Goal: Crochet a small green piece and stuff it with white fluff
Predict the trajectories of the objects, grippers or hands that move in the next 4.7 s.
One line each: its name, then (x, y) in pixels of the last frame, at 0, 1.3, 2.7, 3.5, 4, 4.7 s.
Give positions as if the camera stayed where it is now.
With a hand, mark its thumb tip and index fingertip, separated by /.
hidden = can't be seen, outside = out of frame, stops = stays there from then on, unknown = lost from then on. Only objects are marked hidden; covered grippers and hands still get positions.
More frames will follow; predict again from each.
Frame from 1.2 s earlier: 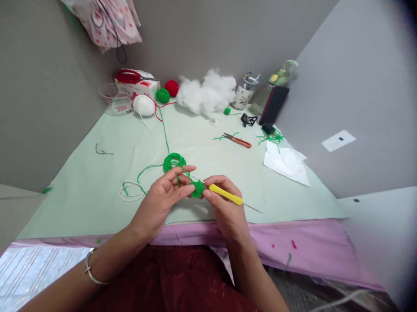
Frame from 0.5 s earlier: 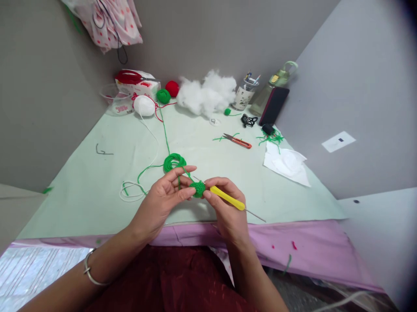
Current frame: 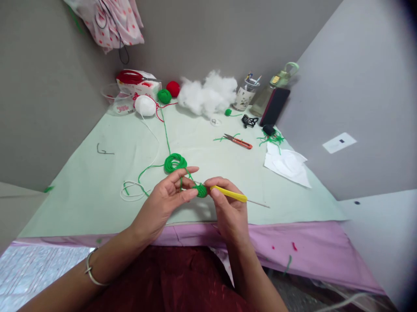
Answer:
yellow crochet hook: (230, 193) (246, 195) (236, 186) (236, 187) (239, 185) (240, 185)
left hand: (200, 187)/(199, 169) (199, 188)/(194, 161) (203, 191)/(194, 160) (203, 189)/(194, 162) (202, 189)/(194, 162) (200, 190)/(197, 164)
right hand: (210, 188)/(207, 185) (222, 190)/(209, 191) (222, 184)/(214, 185) (222, 184)/(214, 185) (227, 183)/(216, 187) (227, 182)/(217, 190)

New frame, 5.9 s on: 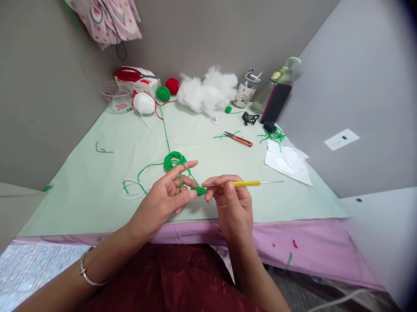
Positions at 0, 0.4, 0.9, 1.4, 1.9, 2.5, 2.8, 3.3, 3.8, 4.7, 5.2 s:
yellow crochet hook: (243, 184) (248, 188) (238, 230) (216, 237) (235, 221) (217, 224) (237, 189) (248, 191) (246, 189) (242, 181) (215, 227)
left hand: (202, 188)/(198, 163) (201, 188)/(197, 163) (201, 187)/(197, 167) (209, 194)/(199, 164) (206, 189)/(202, 169) (206, 189)/(204, 168) (203, 186)/(202, 166) (202, 187)/(201, 167) (203, 182)/(203, 166) (203, 185)/(204, 169) (203, 187)/(198, 163)
right hand: (228, 179)/(216, 184) (230, 185)/(217, 191) (210, 207)/(198, 201) (204, 205)/(194, 197) (212, 201)/(203, 194) (208, 196)/(196, 191) (218, 184)/(208, 185) (225, 188)/(212, 188) (223, 184)/(212, 186) (227, 179)/(215, 183) (205, 198)/(194, 192)

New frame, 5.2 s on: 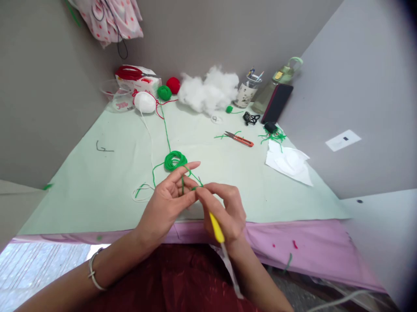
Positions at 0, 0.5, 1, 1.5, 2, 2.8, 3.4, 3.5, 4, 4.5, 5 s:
yellow crochet hook: (216, 227) (248, 191) (225, 218) (243, 184) (248, 192) (229, 212) (244, 182) (245, 182) (239, 209) (229, 218) (243, 181)
left hand: (204, 187)/(200, 163) (201, 183)/(199, 165) (206, 186)/(205, 167) (204, 184)/(204, 168) (202, 186)/(202, 169) (207, 185)/(206, 167) (203, 185)/(204, 169) (202, 185)/(203, 170) (204, 183)/(205, 170) (205, 183)/(209, 173) (204, 186)/(206, 171)
right hand: (207, 198)/(195, 192) (226, 184)/(215, 188) (207, 194)/(199, 187) (220, 180)/(212, 180) (224, 188)/(212, 188) (209, 191)/(200, 185) (225, 180)/(214, 182) (228, 181)/(216, 184) (214, 193)/(203, 188) (212, 194)/(202, 190) (225, 179)/(216, 181)

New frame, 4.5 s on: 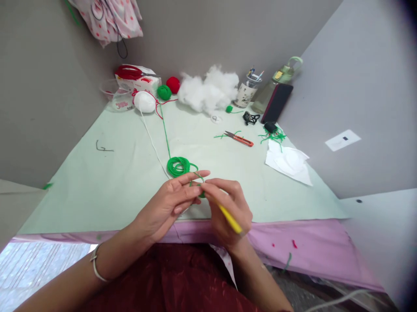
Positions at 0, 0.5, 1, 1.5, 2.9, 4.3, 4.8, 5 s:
yellow crochet hook: (229, 218) (243, 180) (248, 202) (247, 180) (218, 228) (249, 185) (237, 224) (218, 233)
left hand: (205, 183)/(209, 172) (203, 185)/(205, 171) (203, 186)/(202, 170) (204, 185)/(206, 169) (206, 189)/(203, 168) (203, 183)/(199, 159) (203, 188)/(189, 150) (205, 188)/(198, 161)
right hand: (212, 194)/(202, 189) (225, 178)/(216, 181) (222, 194)/(210, 189) (234, 177)/(223, 181) (205, 201)/(195, 191) (232, 183)/(220, 185) (208, 202)/(198, 194) (207, 200)/(195, 193)

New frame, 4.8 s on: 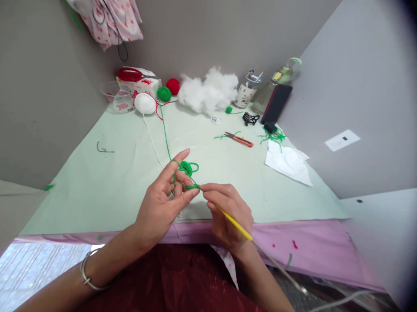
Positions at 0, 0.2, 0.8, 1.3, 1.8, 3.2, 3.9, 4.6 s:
yellow crochet hook: (235, 224) (216, 233) (217, 224) (242, 185) (233, 219) (246, 185) (246, 211) (247, 190)
left hand: (202, 188)/(188, 151) (204, 189)/(197, 162) (206, 186)/(205, 165) (205, 186)/(204, 168) (204, 189)/(200, 167) (202, 187)/(203, 170) (202, 183)/(204, 170) (202, 181)/(202, 167)
right hand: (208, 203)/(197, 195) (206, 201)/(194, 194) (208, 196)/(199, 190) (221, 182)/(212, 183) (207, 201)/(196, 192) (226, 183)/(214, 186) (218, 195)/(207, 190) (224, 184)/(214, 184)

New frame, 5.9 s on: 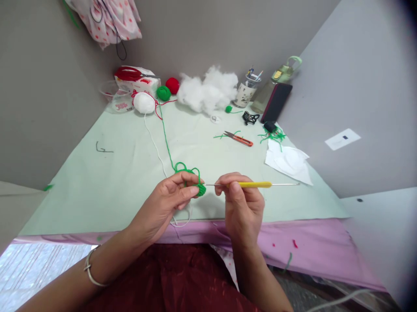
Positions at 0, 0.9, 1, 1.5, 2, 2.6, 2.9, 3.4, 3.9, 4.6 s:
yellow crochet hook: (251, 185) (246, 216) (239, 222) (239, 228) (252, 192) (244, 193) (233, 217) (244, 181) (255, 192) (242, 191)
left hand: (203, 187)/(201, 185) (206, 188)/(203, 184) (207, 188)/(207, 178) (206, 186)/(197, 159) (203, 186)/(191, 152) (205, 183)/(199, 157) (206, 182)/(205, 165) (206, 185)/(204, 164) stops
right hand: (231, 181)/(221, 185) (220, 199)/(209, 193) (215, 198)/(206, 191) (216, 198)/(214, 193) (229, 188)/(216, 187) (220, 185)/(209, 187) (216, 193)/(204, 187) (226, 179)/(215, 182) (229, 190)/(216, 188) (217, 185)/(206, 185)

